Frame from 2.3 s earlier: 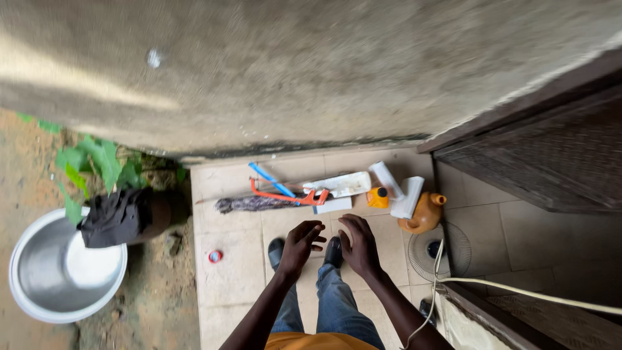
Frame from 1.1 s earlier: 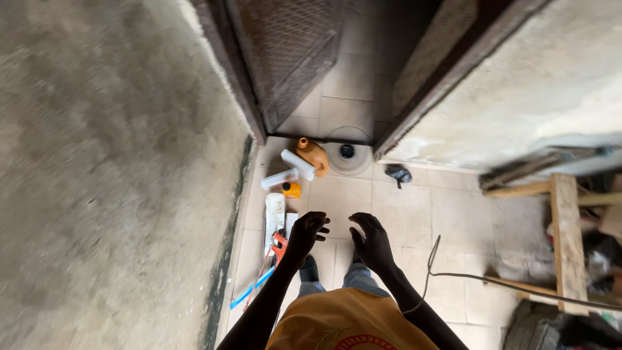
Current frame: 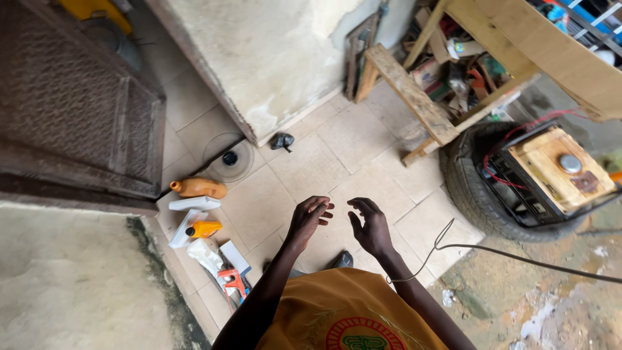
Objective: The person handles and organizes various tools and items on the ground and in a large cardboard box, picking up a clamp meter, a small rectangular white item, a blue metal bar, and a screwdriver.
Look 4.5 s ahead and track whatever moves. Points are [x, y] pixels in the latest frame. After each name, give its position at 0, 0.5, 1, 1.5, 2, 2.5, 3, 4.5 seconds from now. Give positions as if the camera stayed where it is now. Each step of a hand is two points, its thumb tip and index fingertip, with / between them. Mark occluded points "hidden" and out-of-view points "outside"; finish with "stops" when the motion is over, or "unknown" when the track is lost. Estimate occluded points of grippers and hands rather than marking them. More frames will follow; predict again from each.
left hand: [326, 203]/[330, 202] [394, 193]/[394, 195] [437, 144]/[436, 150] [433, 104]/[433, 113] [477, 80]/[475, 87] [523, 75]/[520, 82] [538, 63]/[537, 67] outside
right hand: [350, 214]/[349, 202] [416, 208]/[418, 199] [447, 159]/[451, 151] [448, 118]/[451, 110] [490, 96]/[493, 87] [546, 83]/[548, 75] [561, 68]/[565, 59] outside

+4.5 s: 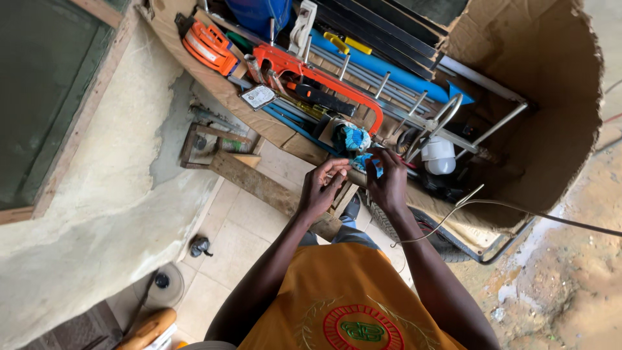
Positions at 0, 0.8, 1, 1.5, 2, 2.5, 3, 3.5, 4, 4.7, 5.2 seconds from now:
black and orange clamp meter: [317, 96] [317, 96] [315, 95] [330, 101] [337, 108] [302, 131] [267, 174] [225, 292] outside outside outside
left hand: [345, 171]/[347, 161] [321, 150]/[320, 139] [319, 150]/[318, 140] [325, 145]/[325, 135] [337, 149]/[337, 140] [317, 157]/[314, 155] [282, 204]/[279, 197] [240, 327]/[243, 319] outside outside outside
right hand: [368, 161]/[368, 150] [347, 116]/[342, 98] [344, 112]/[344, 103] [351, 118]/[351, 114] [359, 134]/[364, 121] [330, 164]/[338, 146] [292, 217]/[299, 193] [255, 330]/[251, 310] outside outside outside

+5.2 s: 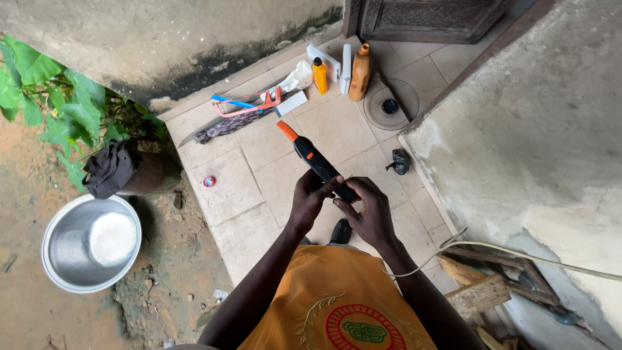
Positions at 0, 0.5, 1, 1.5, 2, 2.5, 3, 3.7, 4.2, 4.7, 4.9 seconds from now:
black and orange clamp meter: [315, 160] [284, 134] [245, 86] [211, 69] [237, 30] [261, 51] [261, 89] [260, 101] stops
left hand: [339, 180]/[335, 179] [307, 144]/[303, 141] [255, 92]/[258, 86] [211, 64]/[214, 61] [238, 26]/[241, 32] [249, 44]/[250, 51] [238, 73]/[239, 77] [233, 84]/[234, 86] [236, 92]/[237, 95] [234, 83]/[235, 86] [230, 76]/[231, 79]
right hand: [336, 200]/[342, 181] [325, 145]/[325, 144] [277, 96]/[272, 101] [233, 70]/[237, 75] [254, 26]/[254, 35] [268, 46]/[271, 52] [265, 85]/[268, 92] [262, 97]/[264, 103] [260, 99]/[262, 104] [259, 96]/[260, 100] [254, 91]/[255, 94]

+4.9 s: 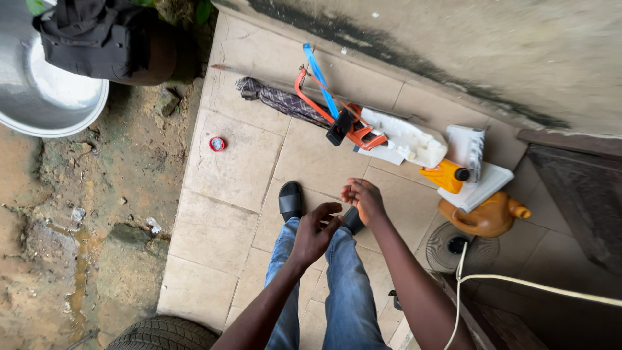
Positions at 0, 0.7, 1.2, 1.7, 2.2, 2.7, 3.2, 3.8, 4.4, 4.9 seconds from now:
left hand: [341, 218]/[339, 206] [317, 313]/[320, 288] outside outside outside outside outside outside outside outside
right hand: [353, 183]/[349, 182] [350, 301]/[343, 286] outside outside outside outside outside outside outside outside

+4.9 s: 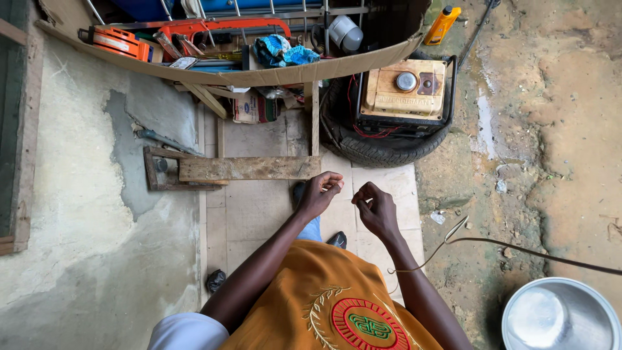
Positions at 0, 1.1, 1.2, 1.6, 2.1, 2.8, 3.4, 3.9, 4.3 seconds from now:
flat white rectangular item with a dark end: [248, 58] [248, 58] [248, 58] [248, 58] [255, 51] [259, 54] [264, 11] [259, 23] [247, 72]
left hand: [342, 184]/[343, 179] [258, 103]/[259, 100] [256, 102]/[258, 97] [266, 56]/[267, 52] [254, 43]/[246, 39] [255, 50]/[247, 44] [250, 0]/outside [219, 8]/[217, 9] [199, 73]/[193, 73]
right hand: [360, 200]/[361, 199] [285, 102]/[278, 96] [283, 95]/[276, 90] [291, 54]/[283, 49] [295, 23]/[286, 18] [294, 22]/[286, 20] [286, 19]/[282, 18] [272, 10]/[274, 13] [272, 52]/[272, 50]

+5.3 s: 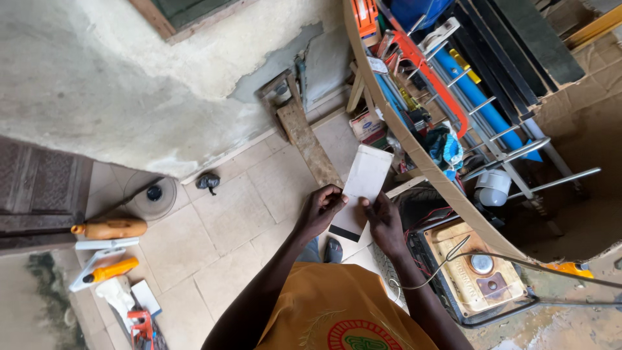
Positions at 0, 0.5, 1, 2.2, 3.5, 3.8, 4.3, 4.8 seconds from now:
flat white rectangular item with a dark end: [361, 192] [301, 225] [214, 281] outside outside outside outside outside
left hand: [346, 199]/[343, 202] [298, 224]/[293, 233] [210, 277]/[215, 271] outside outside outside outside outside
right hand: [362, 200]/[360, 199] [310, 227]/[323, 235] [231, 276]/[242, 278] outside outside outside outside outside

